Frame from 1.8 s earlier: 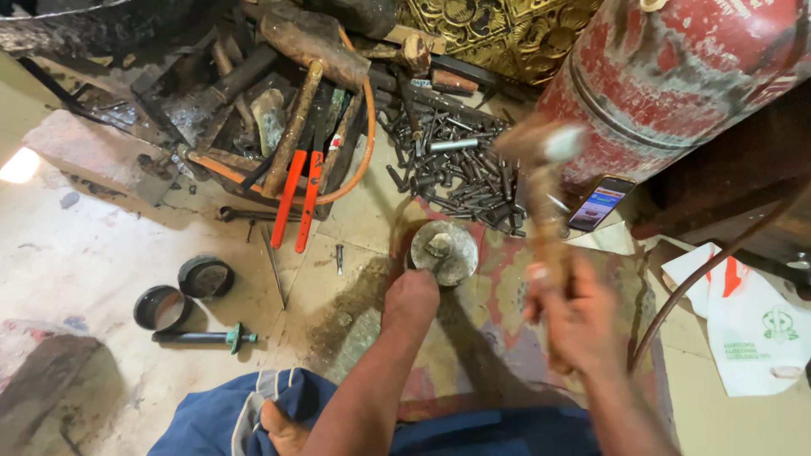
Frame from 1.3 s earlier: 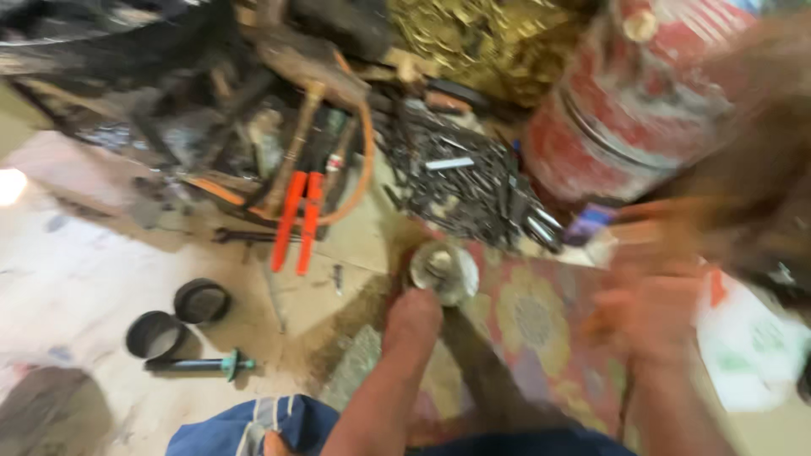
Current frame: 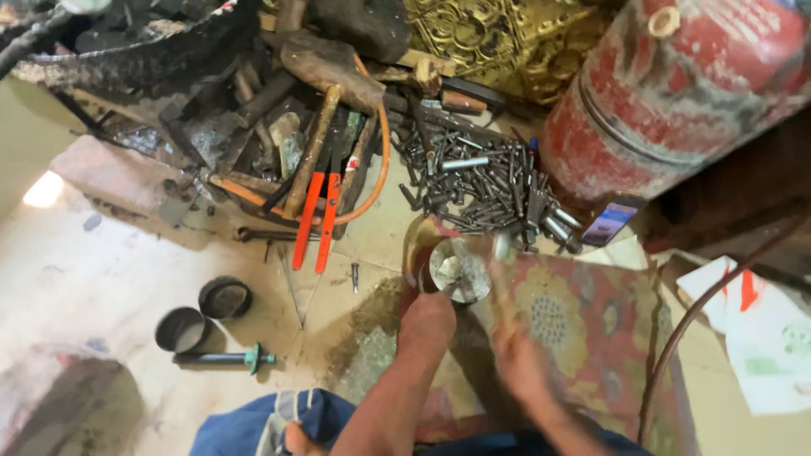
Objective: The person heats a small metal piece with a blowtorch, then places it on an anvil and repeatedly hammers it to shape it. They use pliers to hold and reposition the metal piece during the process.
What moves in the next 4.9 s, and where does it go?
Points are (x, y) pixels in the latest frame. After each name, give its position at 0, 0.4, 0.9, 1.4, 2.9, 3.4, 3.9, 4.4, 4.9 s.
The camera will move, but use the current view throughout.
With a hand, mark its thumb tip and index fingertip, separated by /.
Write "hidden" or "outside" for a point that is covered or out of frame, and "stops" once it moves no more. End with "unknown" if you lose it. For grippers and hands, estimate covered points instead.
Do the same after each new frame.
wooden-handled hammer: (502, 298) (608, 257) (532, 282) (537, 282) (655, 266) (740, 293) (521, 245) (623, 250) outside
small teal-handled pliers: (444, 293) (445, 292) (447, 295) (447, 293) (443, 297) (430, 319) (400, 342) (448, 300) (450, 296)
small silvery metal piece: (450, 269) (453, 269) (454, 270) (455, 271) (453, 275) (441, 282) (414, 299) (458, 277) (458, 275)
left hand: (441, 304)/(443, 313) (440, 299)/(441, 310) (442, 305)/(444, 314) (441, 303)/(442, 312) (441, 311)/(440, 316) (435, 333)/(421, 325) (402, 356)/(396, 344) (450, 315)/(449, 320) (453, 307)/(451, 313)
right hand: (498, 311)/(503, 308) (556, 275)/(557, 272) (543, 308)/(552, 286) (524, 313)/(529, 301) (592, 283)/(588, 284) (702, 289)/(698, 285) (480, 256)/(486, 257) (570, 299)/(582, 283) (696, 270)/(743, 234)

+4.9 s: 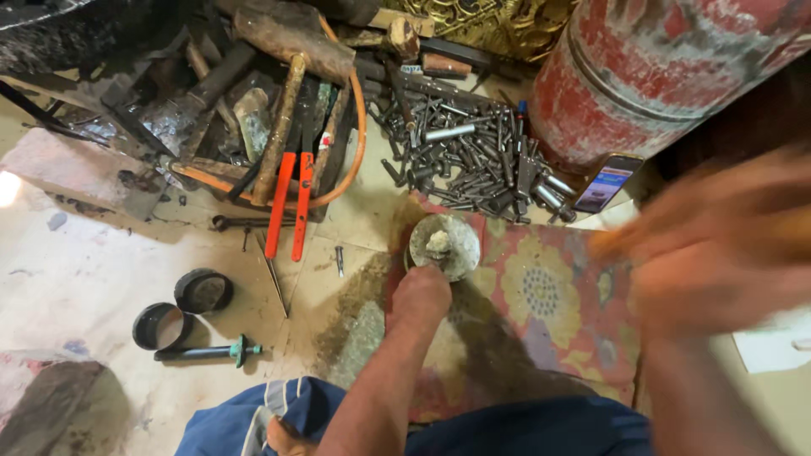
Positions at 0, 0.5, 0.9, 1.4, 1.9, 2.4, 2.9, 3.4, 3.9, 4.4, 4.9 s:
wooden-handled hammer: (773, 238) (774, 245) (756, 175) (749, 193) (772, 186) (727, 183) outside outside outside outside outside
right hand: (642, 219)/(684, 182) (640, 212)/(680, 178) (634, 234)/(659, 207) (640, 241)/(659, 229) (652, 236)/(673, 217) (642, 244)/(651, 223) (700, 234)/(715, 207) (719, 218)/(734, 196) (782, 206)/(795, 205) (773, 233)/(767, 221) (738, 251)/(777, 207)

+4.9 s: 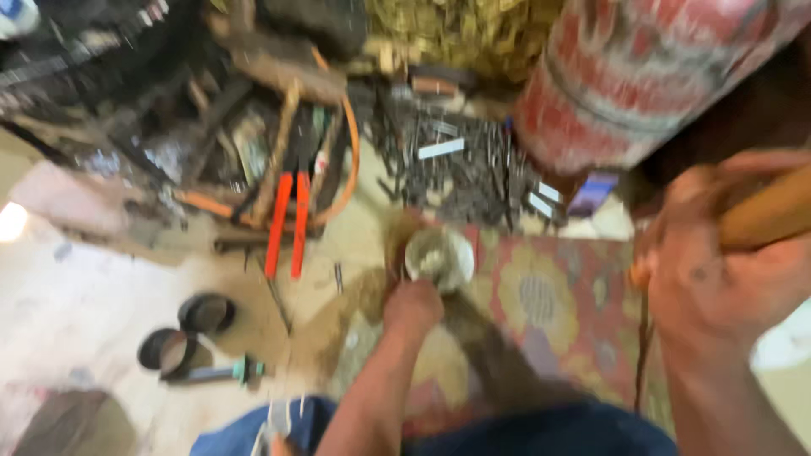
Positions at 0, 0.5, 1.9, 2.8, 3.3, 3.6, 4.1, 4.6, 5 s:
wooden-handled hammer: (767, 213) (716, 189) (529, 215) (496, 305) (778, 296) (585, 190) (528, 323) (492, 334) (501, 330)
small teal-handled pliers: (424, 281) (423, 284) (427, 279) (426, 280) (417, 287) (386, 281) (406, 268) (373, 264) (415, 325)
left hand: (429, 295)/(428, 293) (430, 303)/(425, 304) (434, 294)/(432, 296) (428, 301)/(426, 301) (418, 303)/(390, 274) (379, 303)/(371, 296) (396, 286)/(387, 260) (367, 291)/(355, 271) (417, 343)/(416, 352)
right hand: (669, 251)/(693, 214) (636, 249)/(667, 226) (546, 293)/(555, 277) (510, 321)/(527, 316) (779, 282)/(761, 278) (534, 167)/(531, 168) (512, 341)/(518, 359) (484, 358)/(492, 375) (495, 341)/(500, 363)

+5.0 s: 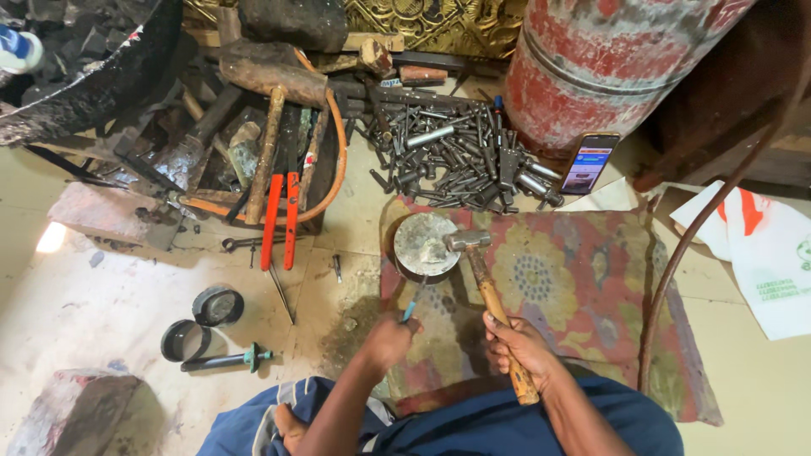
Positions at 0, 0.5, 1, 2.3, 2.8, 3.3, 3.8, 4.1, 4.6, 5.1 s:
wooden-handled hammer: (493, 304) (488, 303) (488, 301) (467, 255) (478, 252) (496, 238) (493, 251) (727, 122) (713, 114) (644, 145)
small teal-handled pliers: (413, 305) (410, 288) (403, 277) (423, 265) (427, 265) (428, 266) (426, 270) stops
left hand: (415, 322)/(416, 331) (412, 305)/(412, 317) (402, 293)/(393, 308) (422, 270)/(424, 281) (428, 275)/(426, 285) (426, 277)/(427, 289) (427, 281)/(428, 296) (430, 283)/(432, 292) (430, 285)/(430, 297) (423, 280)/(422, 289)
right hand: (487, 315)/(493, 336) (480, 316)/(490, 337) (477, 319)/(490, 336) (480, 253)/(485, 240) (492, 261)/(500, 251) (485, 262)/(486, 253) (500, 251)/(505, 234) (632, 185)/(650, 155) (604, 181)/(614, 164) (579, 236)/(599, 208)

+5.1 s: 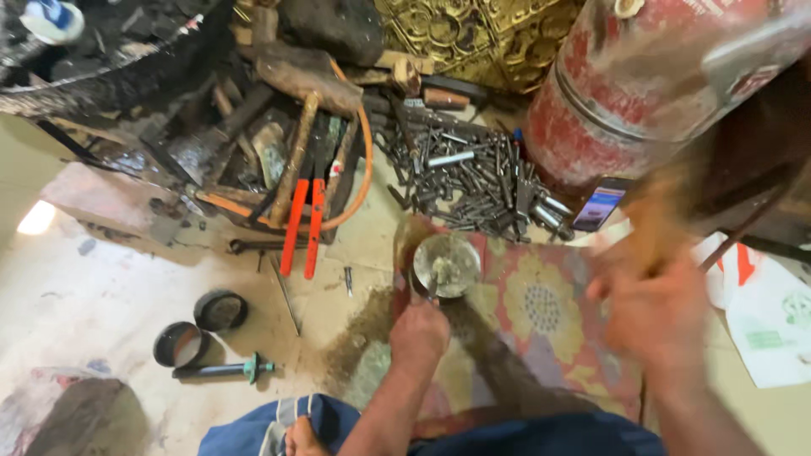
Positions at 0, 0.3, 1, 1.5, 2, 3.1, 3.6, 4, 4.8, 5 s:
wooden-handled hammer: (672, 196) (499, 303) (723, 168) (641, 177) (746, 177) (566, 233) (609, 210) (530, 266) (680, 258) (539, 263)
left hand: (434, 302)/(429, 311) (434, 303)/(425, 313) (435, 304)/(432, 308) (439, 301)/(438, 306) (435, 303)/(433, 312) (434, 303)/(433, 309) (429, 304)/(427, 309) (426, 302)/(423, 308) (425, 303)/(409, 297) (424, 300)/(412, 299)
right hand: (603, 275)/(623, 250) (508, 309)/(509, 289) (632, 232)/(653, 217) (585, 250)/(595, 234) (644, 220)/(664, 200) (546, 283)/(558, 271) (578, 256)/(586, 244) (529, 298)/(534, 288) (582, 282)/(595, 275) (531, 309)/(542, 308)

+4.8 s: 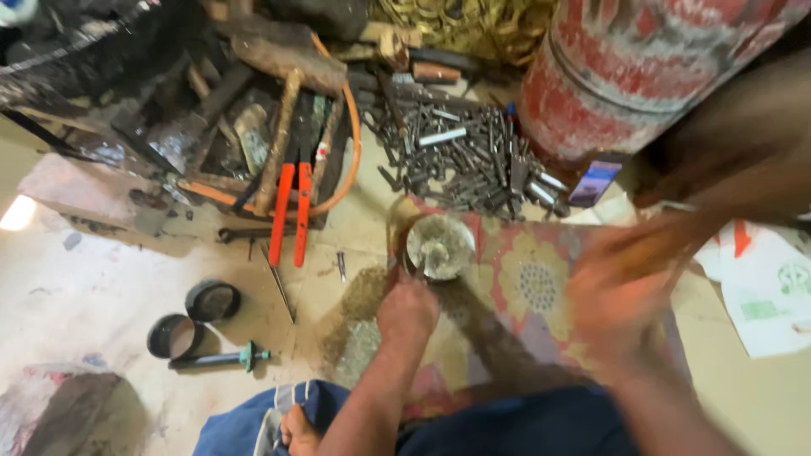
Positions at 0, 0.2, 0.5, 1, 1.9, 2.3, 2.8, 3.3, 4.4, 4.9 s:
wooden-handled hammer: (684, 228) (537, 238) (725, 240) (496, 219) (730, 224) (600, 181) (582, 183) (580, 188) (726, 144) (719, 151)
small teal-handled pliers: (419, 274) (419, 270) (408, 281) (352, 305) (421, 261) (422, 264) (414, 267) stops
small silvery metal piece: (433, 253) (434, 248) (428, 250) (373, 262) (437, 239) (440, 241) (434, 243) (433, 243) (436, 249) (436, 249)
left hand: (422, 283)/(406, 278) (420, 280)/(408, 279) (407, 284)/(394, 273) (361, 315)/(348, 311) (413, 275)/(414, 277) (420, 276)/(419, 275) (405, 275)/(402, 276) (402, 268)/(403, 275) (410, 273)/(408, 278) (408, 275)/(406, 278)
right hand: (582, 257)/(595, 249) (529, 286)/(541, 284) (695, 190)/(684, 198) (443, 215)/(454, 233) (649, 201)/(647, 180) (574, 259)/(577, 234) (572, 262)/(579, 255) (563, 271)/(575, 248) (631, 234)/(644, 214) (631, 221)/(636, 216)

